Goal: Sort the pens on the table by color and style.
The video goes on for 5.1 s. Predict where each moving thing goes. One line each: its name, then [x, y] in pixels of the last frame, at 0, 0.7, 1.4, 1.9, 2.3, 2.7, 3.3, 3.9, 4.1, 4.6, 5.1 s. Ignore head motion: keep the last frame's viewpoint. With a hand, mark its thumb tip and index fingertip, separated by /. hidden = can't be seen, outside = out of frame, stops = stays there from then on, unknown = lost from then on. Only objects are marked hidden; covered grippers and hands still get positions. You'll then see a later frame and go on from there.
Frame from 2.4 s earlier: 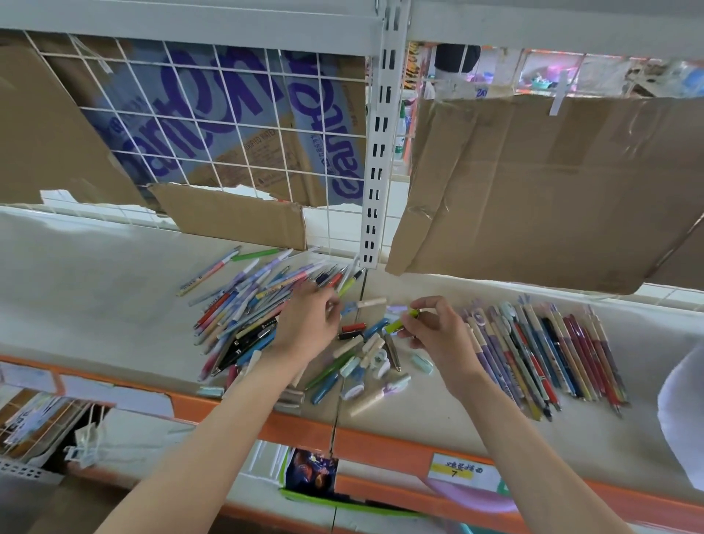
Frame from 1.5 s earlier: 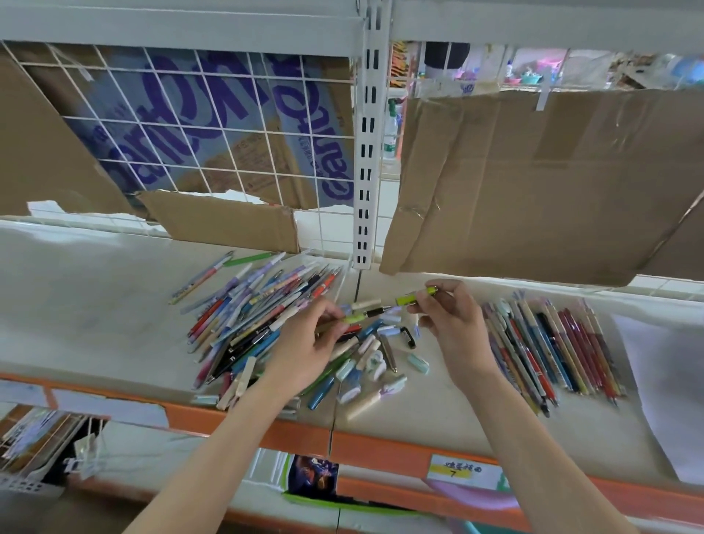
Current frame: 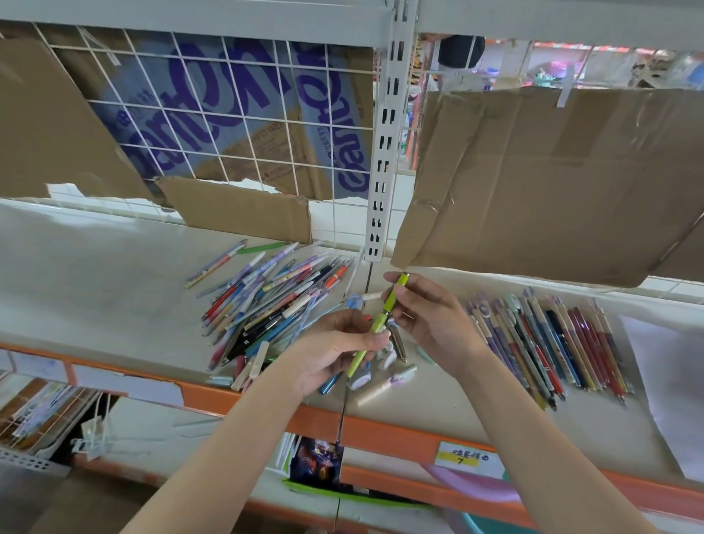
lime green pen: [366, 346] [359, 350] [392, 361] [463, 379] [505, 394] [495, 382] [471, 352] stops
lime green pen cap: [395, 292] [392, 292] [380, 289] [438, 320] [474, 322] [471, 324] stops
green pen: hidden hidden hidden [333, 362] [333, 362] [333, 362] [333, 362] [343, 346] [344, 343] [359, 327] [362, 324]
green pen cap: hidden hidden [283, 361] [283, 361] [283, 361] [294, 344] [310, 320] [399, 313] [400, 308] [401, 299] [383, 305]
left hand: [389, 345]/[374, 337] [372, 333]/[388, 328] [396, 333]/[387, 330] [328, 314]/[332, 311] [292, 313]/[298, 309] [289, 351]/[294, 349] [305, 326]/[300, 321] [340, 343]/[337, 334] [341, 342]/[339, 333] [340, 335]/[340, 327] [355, 326]/[362, 342]
right hand: [395, 290]/[382, 279] [395, 289]/[390, 283] [374, 296]/[382, 298] [445, 327]/[436, 311] [475, 329]/[472, 314] [432, 326]/[428, 317] [322, 331]/[314, 332] [386, 319]/[382, 316] [388, 315]/[383, 314] [395, 299]/[392, 302] [372, 309]/[367, 317]

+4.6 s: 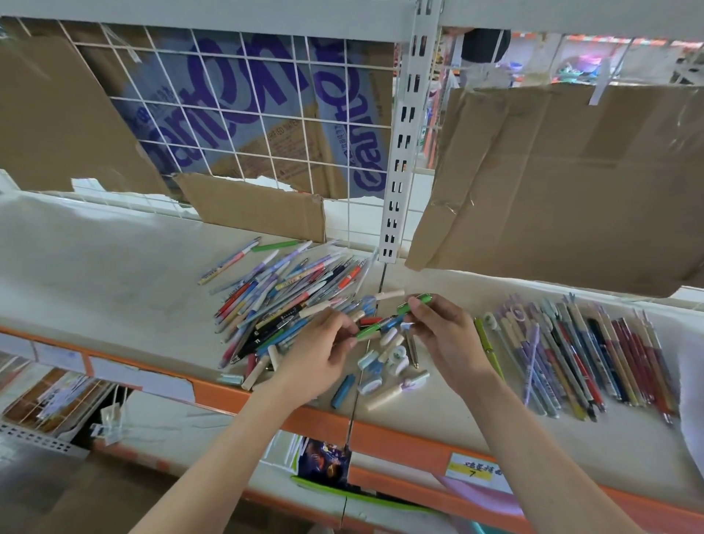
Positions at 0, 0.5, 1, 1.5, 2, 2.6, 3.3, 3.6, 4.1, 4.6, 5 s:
green pen: [371, 330] [374, 329] [378, 328] [485, 398] [494, 393] [512, 383] stops
green pen cap: [416, 304] [397, 310] [403, 304] [460, 329] [468, 330] [477, 332] hidden hidden hidden hidden hidden
light blue pen: hidden hidden hidden hidden hidden hidden [350, 306] [357, 304] [358, 316] [365, 317] [370, 317]
translucent cap with round ornament: hidden hidden hidden hidden hidden hidden hidden [430, 313] [402, 297] [404, 300] [397, 305]
beige cap with blue ornament: hidden hidden hidden [390, 295] [390, 295] [408, 282] [432, 264] hidden hidden hidden hidden
left hand: [351, 337]/[351, 329] [367, 329]/[374, 346] [387, 331]/[391, 329] [325, 322]/[327, 317] [332, 321]/[323, 311] [323, 311]/[324, 313] [330, 317]/[334, 318] [336, 315]/[338, 322] [339, 325]/[340, 326] [346, 329]/[347, 327] [350, 329]/[351, 327]
right hand: [409, 303]/[406, 307] [385, 313]/[380, 321] [387, 301]/[393, 321] [461, 329]/[461, 329] [430, 305]/[420, 300] [389, 294]/[387, 294] [418, 281]/[423, 281] [428, 311]/[422, 312] [410, 301]/[408, 300] [416, 299]/[410, 292] [403, 307]/[395, 298]

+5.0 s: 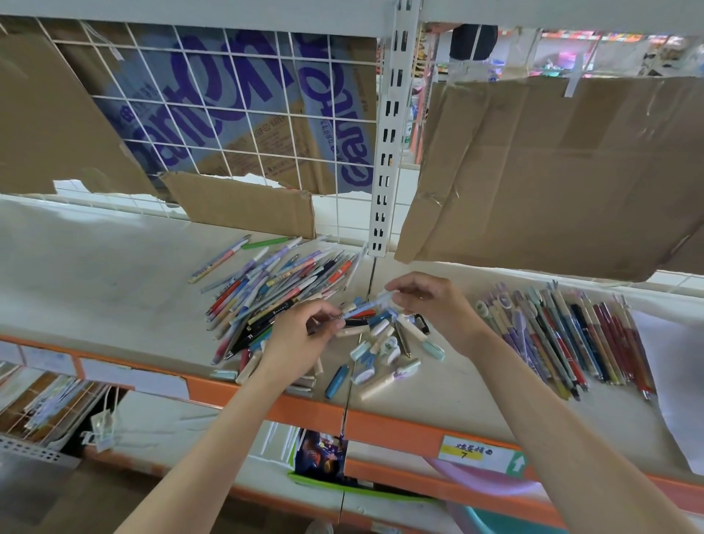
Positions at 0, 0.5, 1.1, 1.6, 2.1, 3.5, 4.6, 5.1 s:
light blue pen: [361, 308] [370, 304] [386, 317] [483, 370] hidden hidden hidden [484, 358]
translucent cap with round ornament: [387, 296] [396, 288] [407, 304] [472, 305] hidden hidden hidden hidden
translucent mint pen cap: [433, 350] [433, 350] [433, 350] [433, 350] [432, 342] [423, 306] [402, 310] [408, 296]
left hand: [342, 321]/[343, 319] [350, 312]/[358, 324] [369, 327]/[374, 338] [330, 320]/[329, 318] [321, 313]/[308, 308] [351, 320]/[354, 316] [355, 327]/[356, 323] [365, 324]/[367, 326]
right hand: [393, 297]/[385, 289] [411, 287]/[399, 289] [414, 298]/[407, 305] [470, 312]/[465, 292] [424, 341]/[434, 339] [422, 296]/[412, 298] [411, 304]/[407, 299] [394, 300]/[392, 290]

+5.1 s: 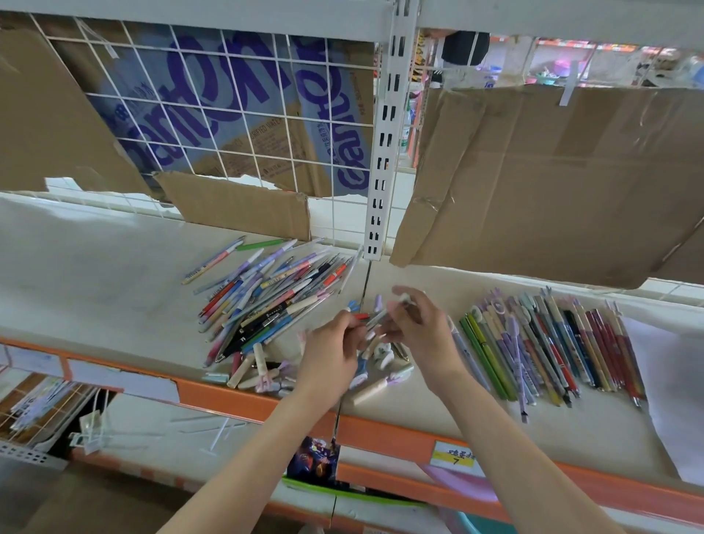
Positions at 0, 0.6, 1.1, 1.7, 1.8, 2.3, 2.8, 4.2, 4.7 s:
pale mint pen: [375, 319] [482, 395] hidden hidden hidden hidden [474, 366] stops
translucent mint pen cap: [403, 301] [452, 321] hidden hidden hidden hidden hidden hidden hidden
white pen: hidden hidden [309, 304] [342, 303] [348, 310] [365, 320] [333, 344] [323, 316] [336, 320]
translucent white pen cap: hidden hidden hidden hidden hidden hidden hidden [387, 346] [410, 347]
left hand: [359, 328]/[361, 330] [301, 315]/[294, 306] [298, 322]/[294, 318] [313, 317]/[328, 303] [320, 324]/[333, 312] [338, 330]/[349, 324] [305, 355]/[318, 348] [296, 324]/[307, 318] [311, 328]/[322, 320]
right hand: [389, 305]/[387, 294] [455, 328]/[446, 305] [396, 362]/[393, 361] [404, 314]/[390, 297] [406, 311]/[392, 299] [413, 299]/[410, 294] [390, 317]/[389, 316] [395, 351]/[391, 345] [389, 356]/[387, 348]

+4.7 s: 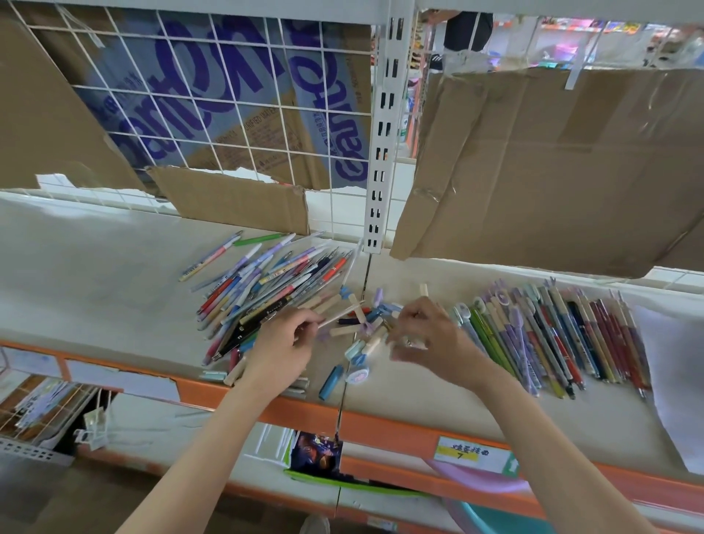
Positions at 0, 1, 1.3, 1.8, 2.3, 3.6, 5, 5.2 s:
white pen: [337, 316] [370, 319] [397, 303] [493, 398] hidden [481, 364] stops
translucent white pen cap: [412, 342] [397, 302] [424, 285] [448, 323] hidden [454, 321] stops
left hand: [311, 324]/[323, 316] [345, 331]/[359, 333] [379, 314]/[386, 324] [318, 324]/[318, 310] [274, 325]/[300, 314] [270, 333]/[273, 328] [293, 292]/[297, 292] [315, 288]/[313, 284]
right hand: [391, 350]/[388, 343] [396, 306]/[390, 303] [415, 294]/[415, 275] [453, 320]/[449, 311] [431, 321]/[423, 317] [317, 364]/[310, 344] [378, 332]/[363, 325] [381, 332]/[366, 327]

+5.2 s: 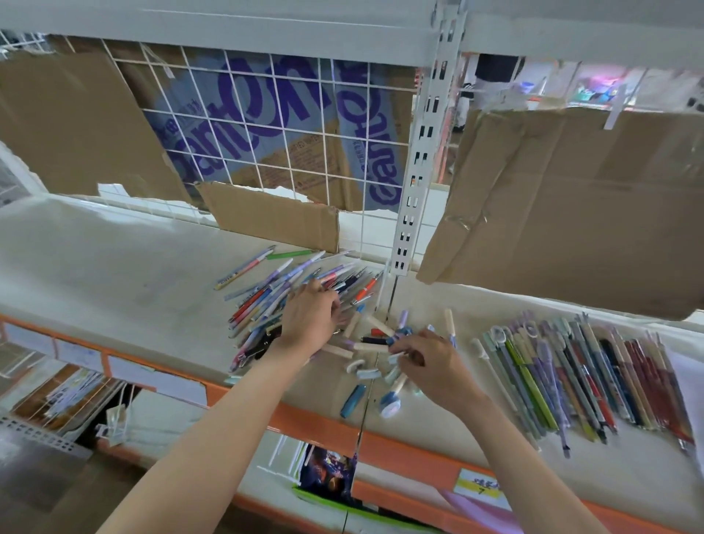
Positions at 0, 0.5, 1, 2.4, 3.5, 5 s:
gray-blue pen: hidden [359, 315] hidden [387, 346] hidden hidden
translucent gray pen cap: [396, 357] [408, 345] [409, 346] [414, 339] hidden hidden
left hand: [342, 305]/[339, 301] [339, 313]/[339, 317] [334, 300]/[331, 299] [372, 352]/[377, 354] [343, 292]/[344, 281] [378, 306]/[366, 297]
right hand: [405, 355]/[390, 348] [417, 350]/[409, 341] [420, 350]/[409, 341] [418, 340]/[410, 336] [489, 364]/[482, 346] [454, 332]/[445, 323]

